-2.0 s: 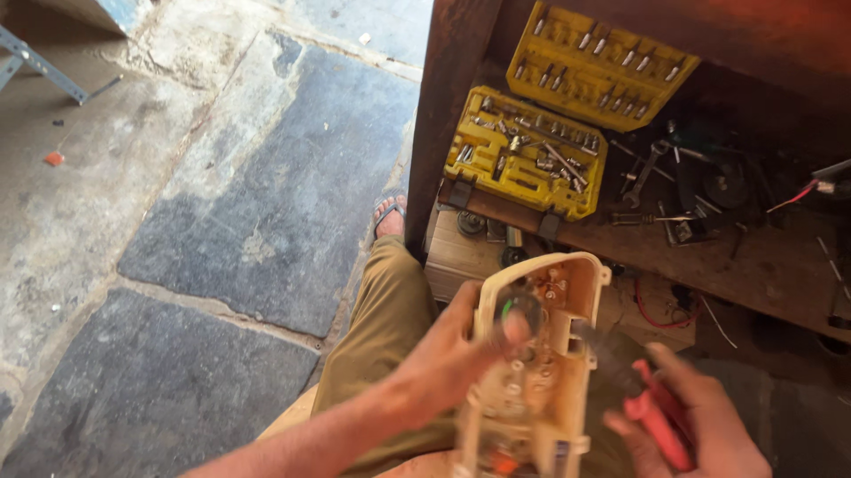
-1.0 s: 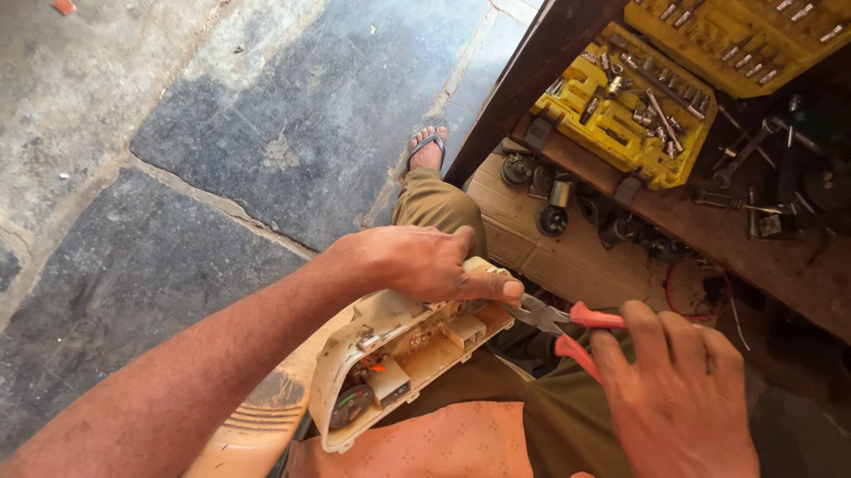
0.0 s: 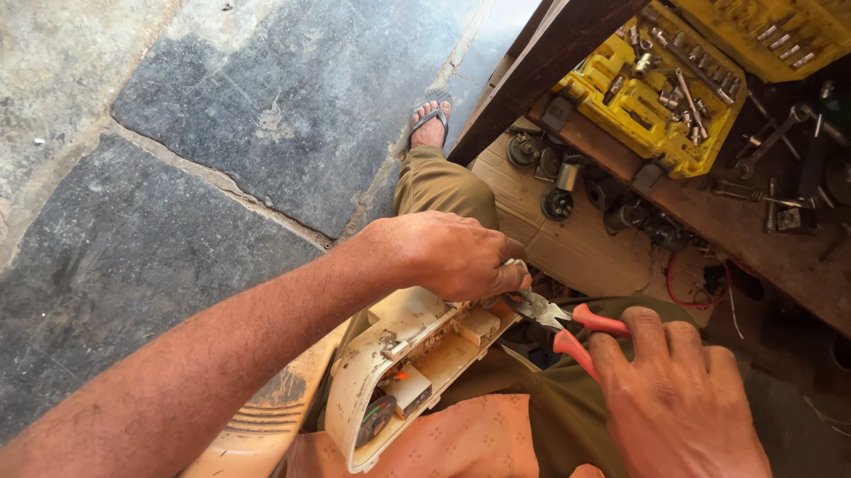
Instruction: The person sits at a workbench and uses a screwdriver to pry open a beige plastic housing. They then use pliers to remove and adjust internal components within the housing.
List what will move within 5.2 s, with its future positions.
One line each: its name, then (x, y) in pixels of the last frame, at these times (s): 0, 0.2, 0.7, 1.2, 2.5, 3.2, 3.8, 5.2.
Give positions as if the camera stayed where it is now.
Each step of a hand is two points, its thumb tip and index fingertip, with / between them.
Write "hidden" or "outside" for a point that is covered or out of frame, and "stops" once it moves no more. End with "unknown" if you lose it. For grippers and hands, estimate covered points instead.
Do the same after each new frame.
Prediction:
red-handled pliers: (565, 323) (566, 326) (563, 335) (565, 334) (556, 325) (560, 333) (552, 351) (565, 352)
left hand: (530, 281)/(513, 266) (530, 281)/(518, 270) (528, 282)/(526, 270) (527, 282)/(527, 267) (517, 276)/(495, 277) (526, 280)/(519, 278) (519, 295)/(507, 296) (526, 301)/(511, 297)
right hand: (567, 365)/(608, 337) (566, 368)/(605, 341) (601, 388)/(589, 345) (587, 378)/(587, 346) (565, 345)/(619, 355) (604, 380)/(605, 358) (557, 389)/(582, 373) (570, 386)/(581, 363)

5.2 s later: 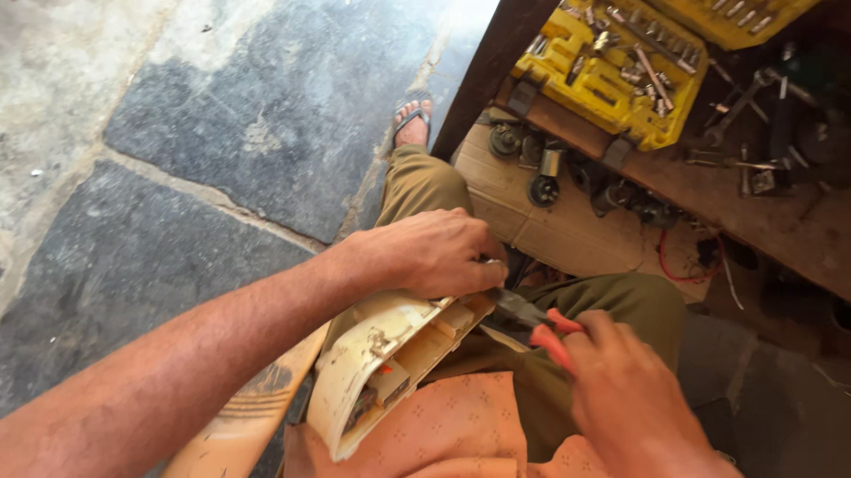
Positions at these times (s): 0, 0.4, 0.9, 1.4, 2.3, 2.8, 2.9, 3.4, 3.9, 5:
beige plastic instrument housing: (399, 352) (393, 322) (415, 288) (418, 304) (409, 288) (401, 287) (401, 286) (400, 281) (413, 298) (402, 284)
red-handled pliers: (545, 325) (555, 328) (559, 332) (530, 336) (530, 348) (522, 346) (522, 345) (514, 337) (518, 333) (522, 340)
left hand: (498, 276)/(487, 275) (492, 269)/(498, 264) (516, 253)/(513, 219) (478, 289)/(471, 232) (480, 285)/(474, 250) (468, 300)/(467, 248) (466, 299)/(467, 247) (466, 298)/(466, 243) (485, 282)/(462, 232) (464, 281)/(468, 240)
right hand: (551, 357)/(562, 334) (565, 369)/(572, 330) (560, 371)/(561, 328) (540, 355)/(511, 367) (555, 351)/(523, 395) (538, 349)/(522, 383) (534, 347)/(523, 386) (510, 357)/(512, 386) (524, 344)/(501, 376) (542, 340)/(530, 373)

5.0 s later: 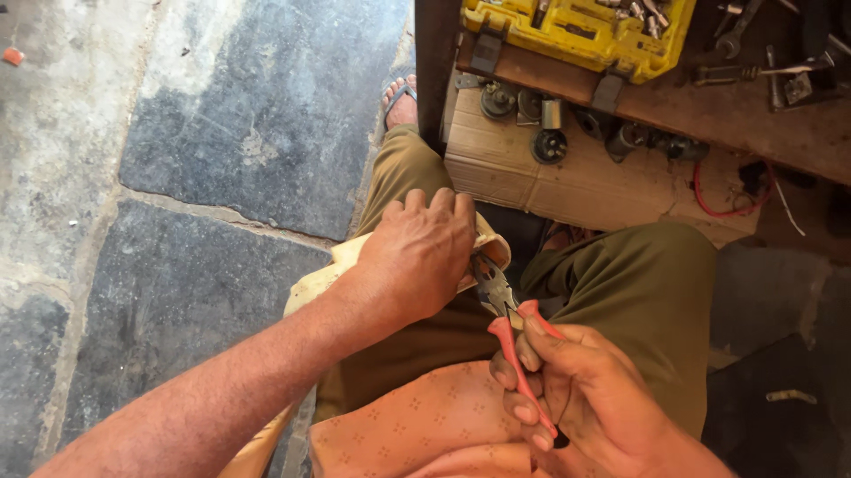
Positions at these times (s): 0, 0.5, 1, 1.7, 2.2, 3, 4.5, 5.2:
right hand: (535, 316)/(525, 353) (525, 318)/(525, 365) (507, 331)/(508, 346) (533, 322)/(512, 360) (538, 313)/(505, 336) (504, 322)/(513, 345) (535, 308)/(512, 358) (519, 313)/(512, 361)

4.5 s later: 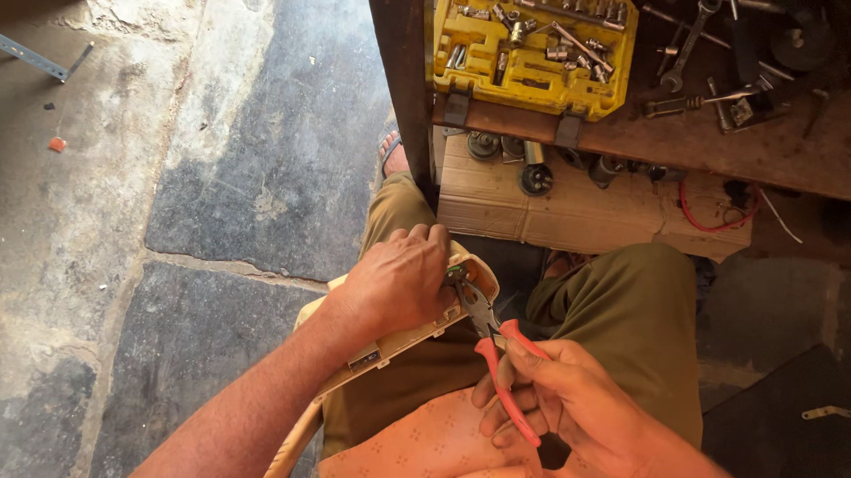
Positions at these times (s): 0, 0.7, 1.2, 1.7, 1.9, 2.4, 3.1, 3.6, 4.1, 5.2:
red-handled pliers: (497, 339) (500, 342) (495, 334) (514, 332) (499, 336) (499, 339) (620, 231) (668, 71) stops
right hand: (517, 335)/(502, 385) (506, 342)/(504, 389) (495, 354)/(516, 363) (513, 348)/(504, 374) (518, 336)/(493, 371) (519, 332)/(503, 385) (605, 252)/(613, 265) (664, 87)/(696, 76) (460, 278)/(468, 263) (462, 274)/(470, 260)

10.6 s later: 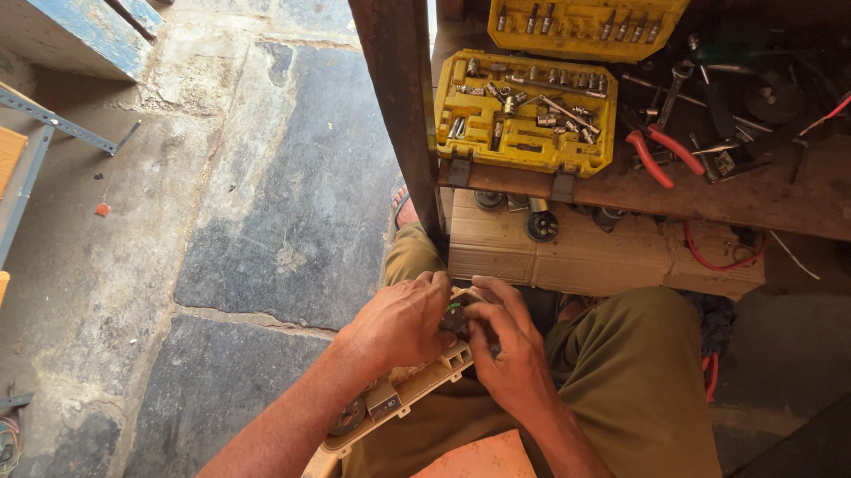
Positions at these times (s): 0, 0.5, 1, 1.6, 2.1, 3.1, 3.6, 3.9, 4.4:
beige plastic instrument housing: (402, 372) (403, 371) (402, 372) (402, 372) (402, 371) (402, 371) (411, 367) (416, 367) (418, 368)
right hand: (469, 326)/(470, 310) (470, 327)/(472, 306) (471, 326)/(473, 310) (467, 324)/(470, 312) (467, 325)/(470, 313) (469, 326)/(473, 315) (626, 194)/(632, 193) (617, 177)/(620, 171) (642, 159)/(666, 135)

